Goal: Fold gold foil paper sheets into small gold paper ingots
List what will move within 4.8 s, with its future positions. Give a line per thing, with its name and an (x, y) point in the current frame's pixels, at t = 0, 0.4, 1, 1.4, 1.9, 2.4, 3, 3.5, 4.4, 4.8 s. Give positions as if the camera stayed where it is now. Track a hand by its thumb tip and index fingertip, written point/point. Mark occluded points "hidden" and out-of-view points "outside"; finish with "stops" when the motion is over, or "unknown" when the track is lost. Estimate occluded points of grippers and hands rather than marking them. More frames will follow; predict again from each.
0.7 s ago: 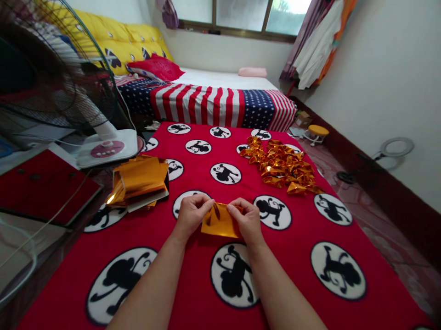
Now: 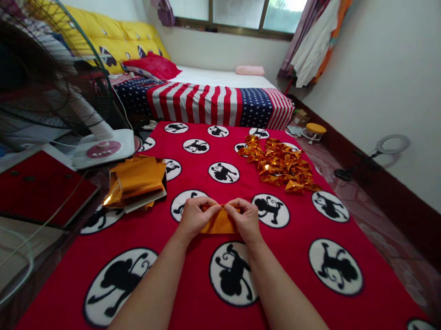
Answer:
gold foil paper sheet: (220, 222) (220, 222) (220, 222) (221, 214) (225, 212) (221, 215) (219, 213) (217, 212) (220, 214) (219, 210)
left hand: (220, 205)/(219, 208) (224, 210)/(220, 201) (221, 211)/(218, 193) (210, 205)/(206, 189) (200, 192)/(197, 184) (222, 204)/(220, 207) (216, 202)/(213, 204) (217, 202)/(214, 203) (220, 204)/(209, 182) (206, 196)/(197, 179)
right hand: (226, 206)/(226, 209) (226, 206)/(226, 210) (224, 206)/(223, 210) (228, 202)/(228, 205) (235, 199)/(235, 201) (225, 205)/(232, 193) (230, 203)/(235, 193) (230, 202)/(231, 198) (225, 203)/(228, 209) (229, 201)/(231, 205)

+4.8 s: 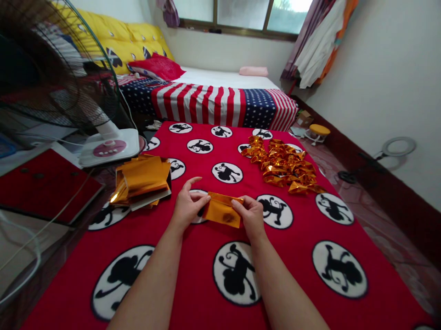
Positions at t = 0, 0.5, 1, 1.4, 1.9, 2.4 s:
gold foil paper sheet: (223, 210) (225, 212) (213, 203) (224, 212) (226, 222) (229, 212)
left hand: (210, 195)/(201, 179) (222, 199)/(220, 202) (207, 192)/(206, 193) (220, 198)/(219, 201) (228, 203)/(224, 208) (202, 188)/(196, 202)
right hand: (233, 201)/(234, 205) (231, 202)/(234, 205) (241, 196)/(243, 207) (234, 199)/(235, 202) (228, 204)/(230, 209) (239, 200)/(240, 205)

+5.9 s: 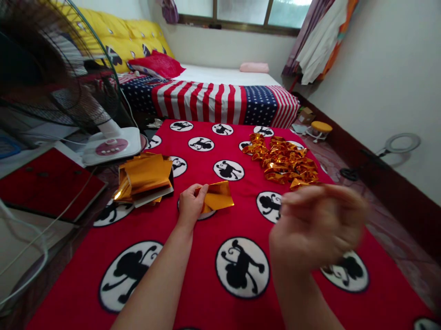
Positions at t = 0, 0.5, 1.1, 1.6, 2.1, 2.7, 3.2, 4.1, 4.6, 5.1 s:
gold foil paper sheet: (218, 197) (222, 204) (229, 198) (225, 192) (226, 188) (232, 189) (227, 196) (234, 200) (230, 199) (229, 197)
left hand: (207, 186)/(206, 193) (215, 190)/(214, 197) (216, 199)/(218, 182) (217, 195)/(218, 194) (217, 191)/(215, 190) (224, 201)/(221, 184) (218, 194)/(218, 191) (212, 187)/(210, 185) (219, 191)/(225, 191) (218, 204)/(221, 189)
right hand: (295, 208)/(291, 195) (236, 194)/(240, 185) (243, 192)/(244, 189) (253, 189)/(240, 194) (238, 195)/(239, 205) (228, 203)/(229, 207) (242, 193)/(241, 185) (248, 192)/(254, 192) (242, 194)/(244, 193) (241, 203)/(238, 191)

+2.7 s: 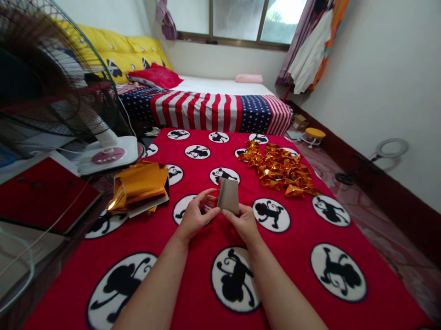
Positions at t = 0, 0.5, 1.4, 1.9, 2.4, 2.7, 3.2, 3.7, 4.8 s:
gold foil paper sheet: (227, 196) (222, 203) (230, 207) (225, 206) (224, 205) stops
left hand: (219, 208)/(216, 192) (213, 202)/(214, 199) (206, 195)/(205, 193) (214, 199)/(220, 198) (213, 211)/(216, 196) (219, 214)/(220, 199) (218, 202)/(218, 209) (219, 204)/(218, 209) (217, 198)/(217, 205)
right hand: (223, 211)/(224, 215) (237, 200)/(236, 192) (243, 199)/(249, 198) (237, 201)/(239, 200) (236, 210)/(233, 198) (229, 210)/(227, 202) (234, 201)/(226, 200) (231, 204)/(228, 205) (233, 203)/(239, 213)

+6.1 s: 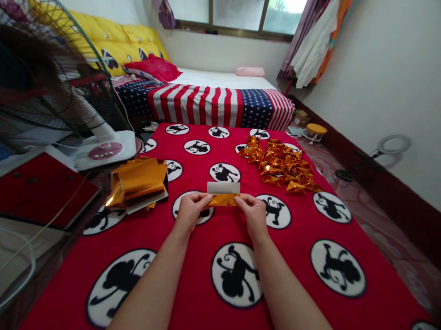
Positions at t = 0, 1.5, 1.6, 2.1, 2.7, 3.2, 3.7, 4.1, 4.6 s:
left hand: (215, 196)/(212, 197) (215, 196)/(210, 198) (215, 196)/(210, 198) (216, 197)/(212, 192) (215, 197)/(211, 191) (211, 198)/(209, 191) (212, 197)/(208, 189) (212, 198)/(208, 190) (210, 201)/(210, 192)

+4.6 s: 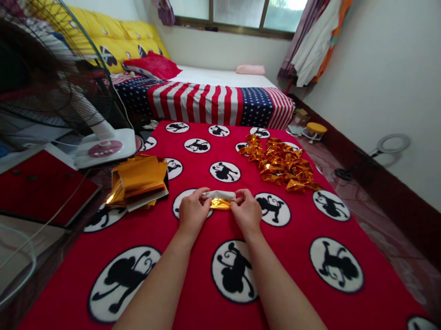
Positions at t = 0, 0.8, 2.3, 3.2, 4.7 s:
left hand: (210, 199)/(211, 190) (206, 198)/(208, 193) (215, 206)/(212, 200) stops
right hand: (236, 203)/(235, 195) (233, 202)/(227, 202) (224, 206)/(228, 202) (224, 207)/(228, 203) (221, 208)/(228, 203)

